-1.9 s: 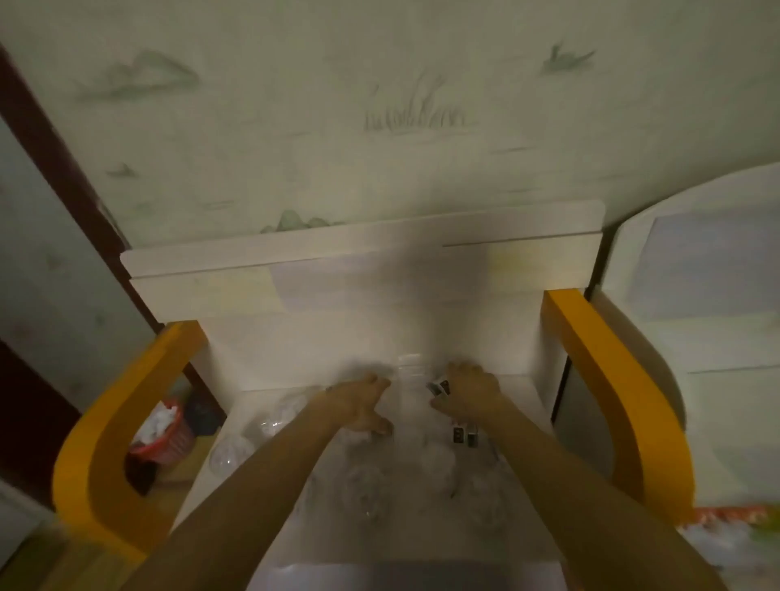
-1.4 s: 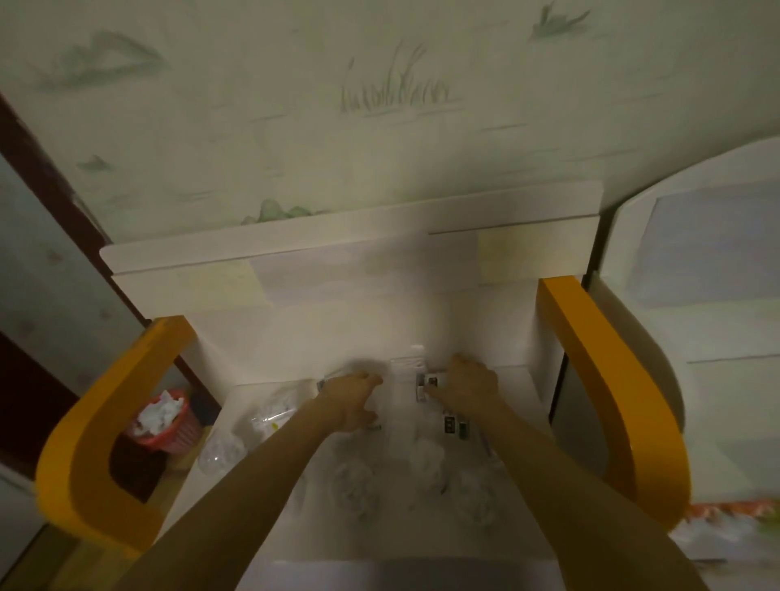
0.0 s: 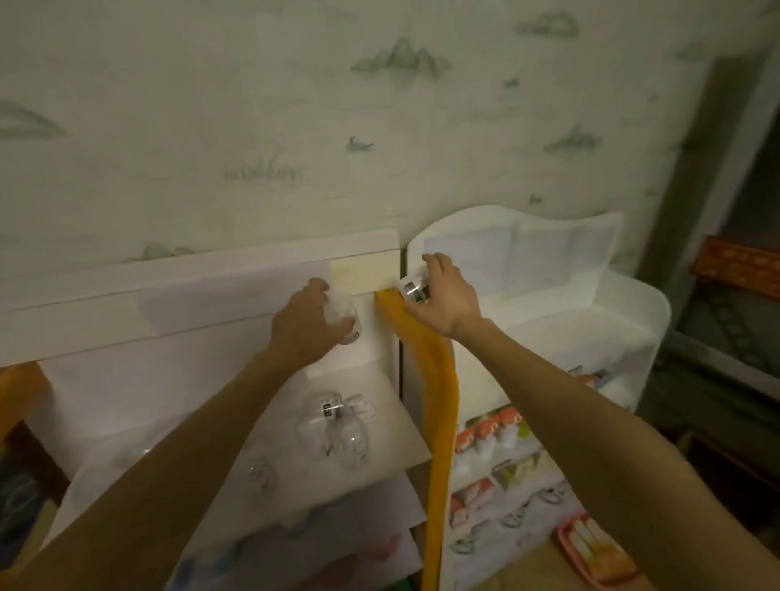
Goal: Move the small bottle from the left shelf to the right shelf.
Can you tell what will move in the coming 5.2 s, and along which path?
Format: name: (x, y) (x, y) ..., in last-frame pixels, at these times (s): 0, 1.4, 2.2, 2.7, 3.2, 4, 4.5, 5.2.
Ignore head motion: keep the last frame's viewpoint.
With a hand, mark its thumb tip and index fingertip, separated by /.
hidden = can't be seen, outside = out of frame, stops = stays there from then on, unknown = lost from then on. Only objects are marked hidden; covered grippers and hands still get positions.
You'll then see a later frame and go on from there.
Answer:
small clear bottle: (341, 317) (518, 352) (517, 325) stops
small clear bottle: (416, 288) (561, 352) (545, 322) stops
large clear bottle: (257, 470) hidden hidden hidden hidden hidden (268, 453) (470, 366)
large clear bottle: (349, 439) (349, 439) (349, 439) (349, 439) hidden hidden (338, 436) (506, 389)
left hand: (353, 319)/(326, 288) (540, 345)/(525, 328) (532, 322)/(516, 306) (544, 324)/(525, 306) (469, 307)/(442, 297) (283, 463)/(258, 422) (277, 469)/(263, 437) (456, 370)/(435, 347)
right hand: (401, 298)/(426, 257) (562, 350)/(564, 330) (550, 330)/(555, 305) (559, 339)/(571, 312) (499, 328)/(501, 299) (327, 455)/(331, 401) (344, 462)/(334, 416) (494, 406)/(484, 360)

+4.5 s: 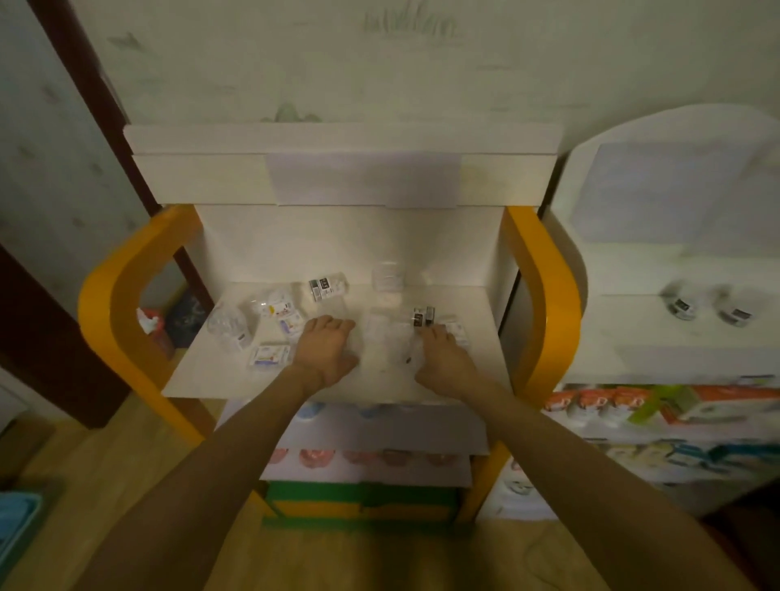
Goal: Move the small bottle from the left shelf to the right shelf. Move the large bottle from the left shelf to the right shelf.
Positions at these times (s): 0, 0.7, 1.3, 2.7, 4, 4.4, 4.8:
large clear bottle: (351, 342) (545, 318) outside outside outside stops
large clear bottle: (420, 350) (641, 373) outside hidden outside stops
left hand: (357, 359)/(351, 326) (585, 328)/(565, 292) outside outside (670, 241)/(629, 215) (459, 340)/(417, 307) (353, 365)/(314, 322)
right hand: (420, 376)/(422, 329) (623, 390)/(632, 328) outside outside (732, 268)/(735, 230) (556, 307)/(547, 266) (407, 340)/(398, 302)

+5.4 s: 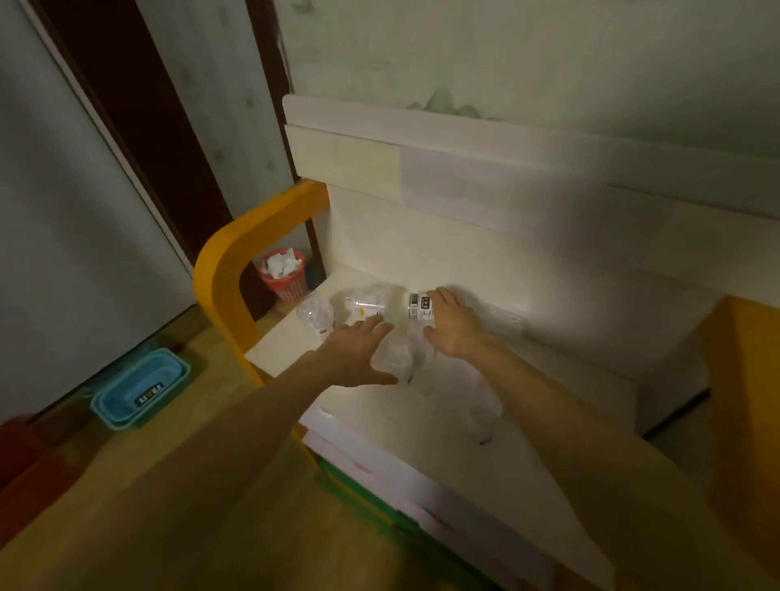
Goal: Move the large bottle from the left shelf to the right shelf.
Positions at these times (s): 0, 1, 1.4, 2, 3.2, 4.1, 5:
small clear bottle: (395, 356) (385, 328) (413, 325) (773, 546) outside outside outside
small clear bottle: (423, 306) (450, 310) (479, 327) outside outside outside outside
left hand: (399, 379)/(390, 324) (382, 344)/(405, 310) (412, 351)/(430, 299) outside outside outside outside/(771, 327)
right hand: (428, 328)/(430, 296) (434, 319)/(462, 302) (452, 338)/(488, 327) outside outside outside outside

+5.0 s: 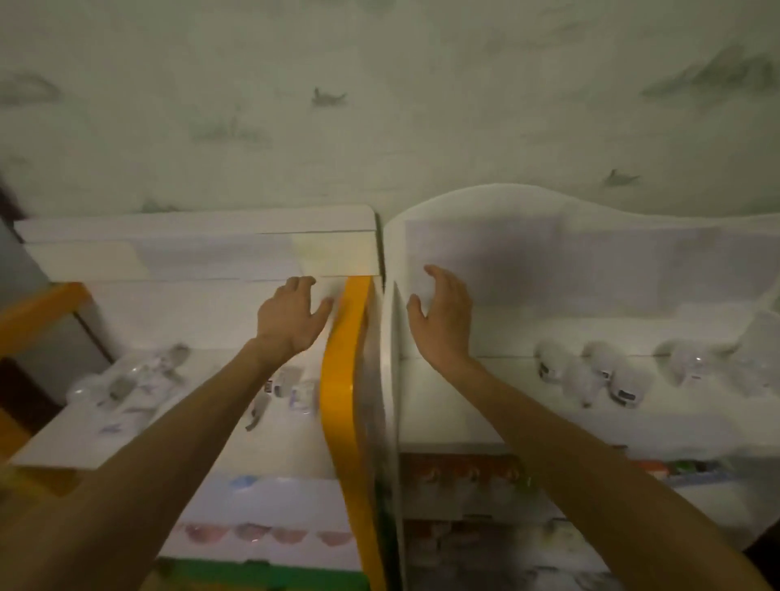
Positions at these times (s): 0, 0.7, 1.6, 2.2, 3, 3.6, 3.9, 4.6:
large clear bottle: (95, 391) (95, 391) (98, 379) (69, 362) (128, 340) (394, 409) (544, 438) (703, 389)
large clear bottle: (152, 366) (152, 366) (137, 365) (156, 329) (251, 341) (514, 420) (632, 460) (765, 445)
left hand: (333, 295)/(313, 279) (65, 426)/(42, 392) (103, 395)/(104, 367) (87, 378)/(92, 342) (177, 358)/(184, 316) (430, 442)/(429, 372) (557, 463)/(547, 395) (712, 421)/(706, 372)
right hand: (415, 295)/(425, 269) (148, 391)/(158, 354) (137, 373)/(130, 352) (123, 341)/(153, 315) (189, 340)/(239, 318) (474, 419)/(531, 399) (610, 459)/(665, 445) (746, 428)/outside

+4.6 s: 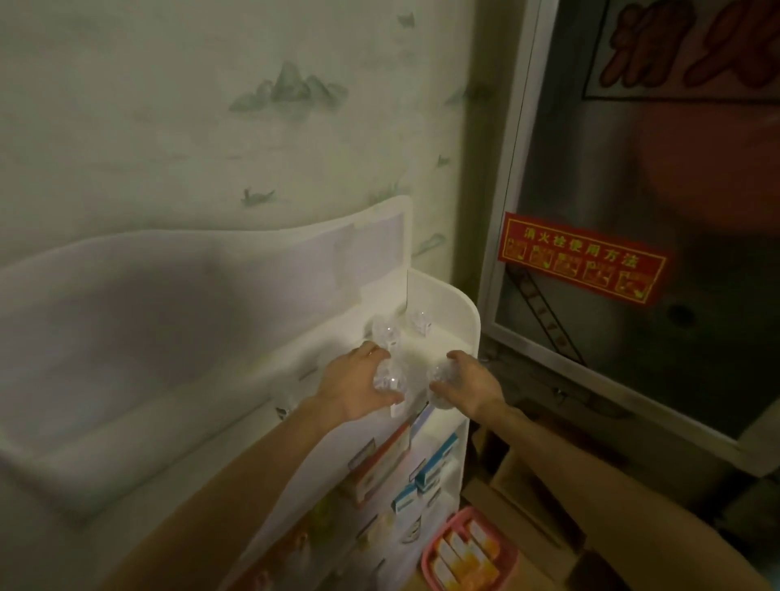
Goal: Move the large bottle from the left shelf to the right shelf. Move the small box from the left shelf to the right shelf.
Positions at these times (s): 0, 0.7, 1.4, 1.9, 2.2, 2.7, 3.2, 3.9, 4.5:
large clear bottle: (390, 379) (408, 362) stops
large clear bottle: (444, 378) (435, 344) stops
left hand: (408, 396)/(391, 352) (415, 373)/(406, 346) (376, 340)/(347, 318) (98, 495)/(19, 450) outside outside outside outside outside
right hand: (428, 382)/(445, 359) (427, 349)/(433, 332) (396, 309)/(395, 297) (159, 456)/(157, 421) outside outside outside outside outside

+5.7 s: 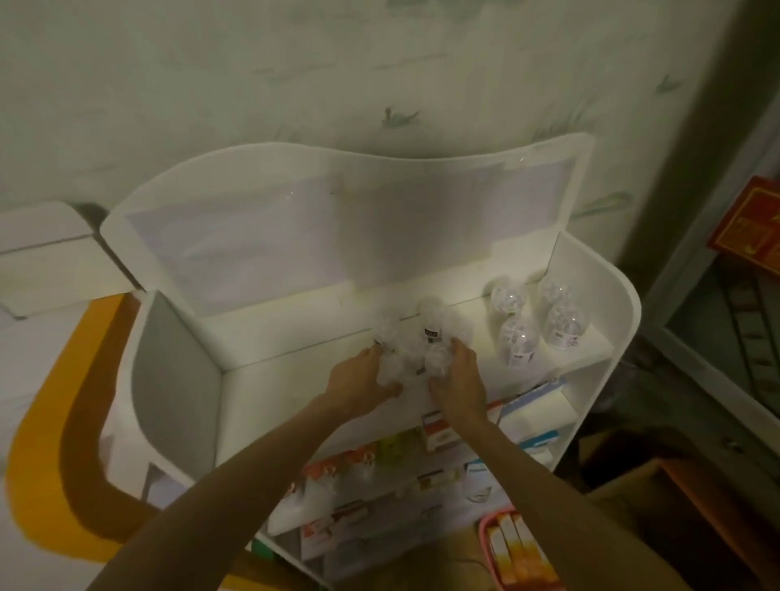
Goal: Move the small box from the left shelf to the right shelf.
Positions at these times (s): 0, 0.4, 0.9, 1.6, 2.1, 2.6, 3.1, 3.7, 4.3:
small clear bottle: (439, 358) (428, 373) (410, 396) stops
small white box: outside outside outside outside outside outside outside outside (125, 480)
small white box: outside outside outside outside outside outside outside outside (229, 464)
left hand: (405, 383)/(383, 345) (375, 364)/(353, 334) (71, 440)/(69, 390) outside outside outside outside outside (137, 535)/(129, 438)
right hand: (427, 379)/(452, 342) (410, 349)/(433, 319) (132, 369)/(151, 319) outside outside outside outside outside (188, 507)/(227, 434)

